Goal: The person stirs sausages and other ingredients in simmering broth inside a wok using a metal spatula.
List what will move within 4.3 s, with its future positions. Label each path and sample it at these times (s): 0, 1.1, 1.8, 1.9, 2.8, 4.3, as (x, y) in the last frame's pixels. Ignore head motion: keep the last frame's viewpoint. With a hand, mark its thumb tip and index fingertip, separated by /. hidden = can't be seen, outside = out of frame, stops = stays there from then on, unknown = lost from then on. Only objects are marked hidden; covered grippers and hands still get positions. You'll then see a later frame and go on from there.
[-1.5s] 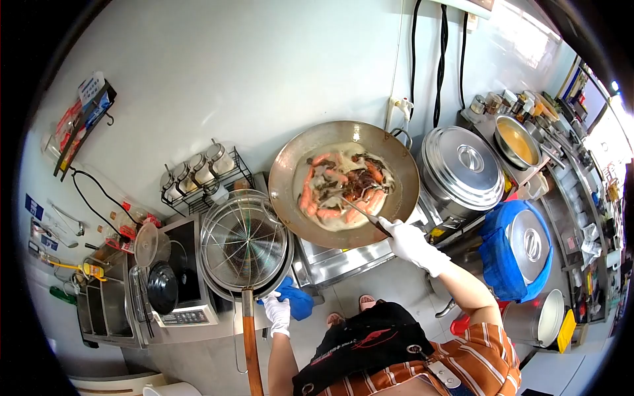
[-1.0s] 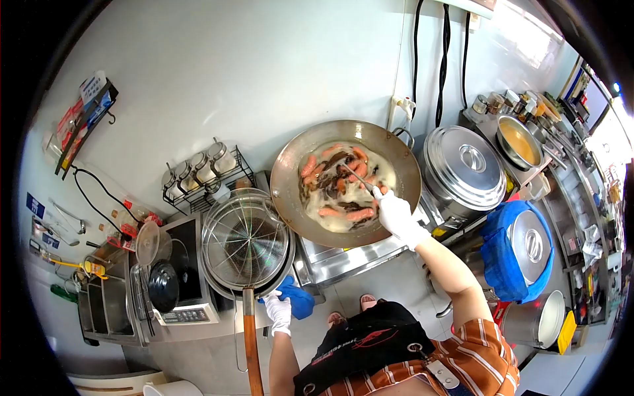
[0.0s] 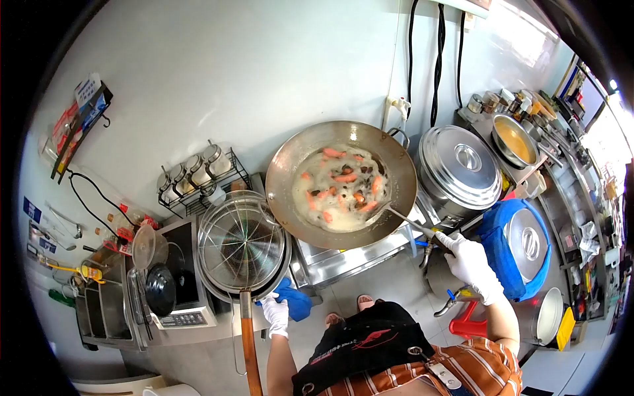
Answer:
long-handled metal spatula: (407, 220) (401, 224) (359, 214) (353, 204) (387, 214) (378, 217)
right hand: (451, 256)/(441, 234) (443, 259)/(431, 237) (388, 238)/(378, 219) (382, 229)/(373, 211) (415, 236)/(404, 219) (413, 240)/(399, 222)

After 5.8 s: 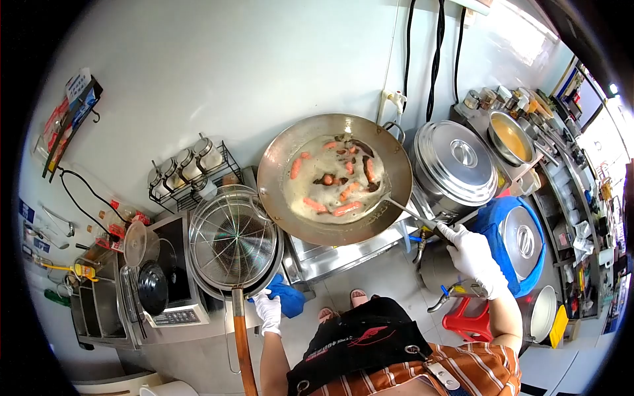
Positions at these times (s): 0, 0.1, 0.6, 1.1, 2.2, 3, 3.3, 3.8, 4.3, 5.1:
long-handled metal spatula: (409, 212) (404, 215) (361, 211) (348, 179) (345, 191) (382, 205) (385, 206) (408, 216) (399, 219) (343, 197)
right hand: (453, 250)/(442, 224) (448, 252)/(437, 227) (393, 236)/(381, 217) (374, 205)/(366, 187) (376, 216)/(365, 198) (411, 234)/(402, 214) (420, 241)/(410, 218) (452, 256)/(443, 231) (444, 258)/(434, 233) (372, 223)/(363, 205)

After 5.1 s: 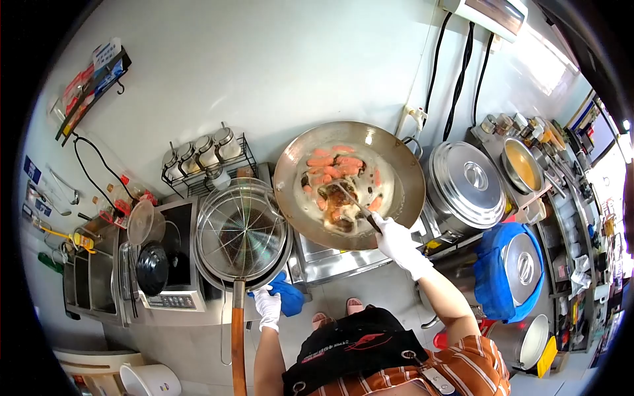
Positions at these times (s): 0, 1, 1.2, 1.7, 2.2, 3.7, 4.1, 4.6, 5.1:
long-handled metal spatula: (358, 204) (388, 214) (376, 214) (366, 193) (388, 204) (362, 213) (367, 185) (388, 214) (361, 207)
right hand: (383, 232)/(376, 214) (422, 246)/(409, 228) (408, 246)/(397, 226) (391, 216)/(381, 199) (412, 235)/(407, 213) (389, 243)/(381, 223) (390, 215)/(383, 198) (418, 243)/(407, 225) (390, 231)/(379, 214)

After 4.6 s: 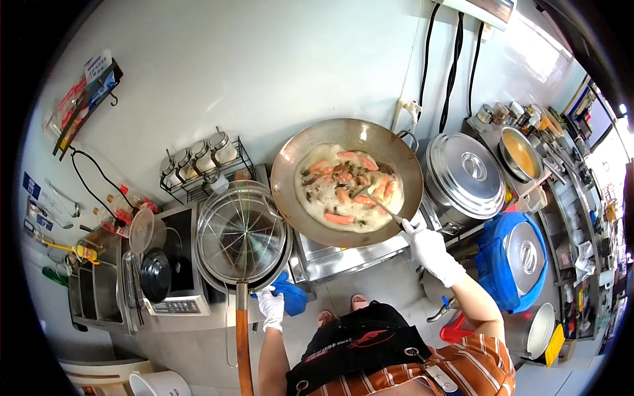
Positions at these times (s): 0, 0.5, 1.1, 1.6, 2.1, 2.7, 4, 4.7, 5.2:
long-handled metal spatula: (385, 209) (359, 203) (381, 196) (409, 211) (397, 225) (353, 192) (356, 204) (383, 194) (374, 208)
right hand: (417, 237)/(406, 219) (389, 226)/(377, 210) (408, 223)/(398, 205) (447, 253)/(441, 228) (431, 257)/(422, 238) (379, 219)/(371, 200) (385, 230)/(375, 212) (410, 220)/(401, 204) (406, 231)/(391, 215)

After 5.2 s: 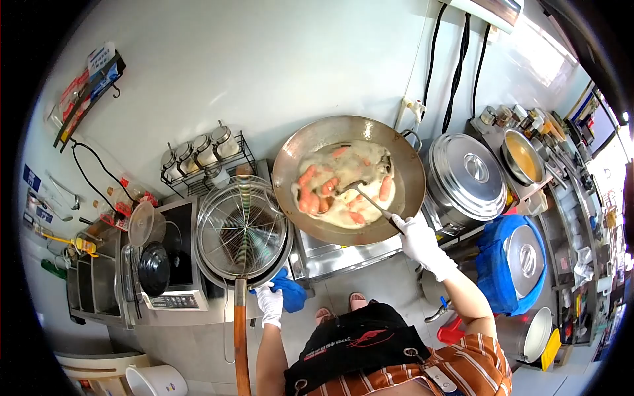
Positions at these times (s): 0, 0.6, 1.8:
long-handled metal spatula: (376, 206) (372, 185) (412, 225)
right hand: (408, 230)/(393, 214) (394, 212)/(387, 194) (450, 265)/(444, 241)

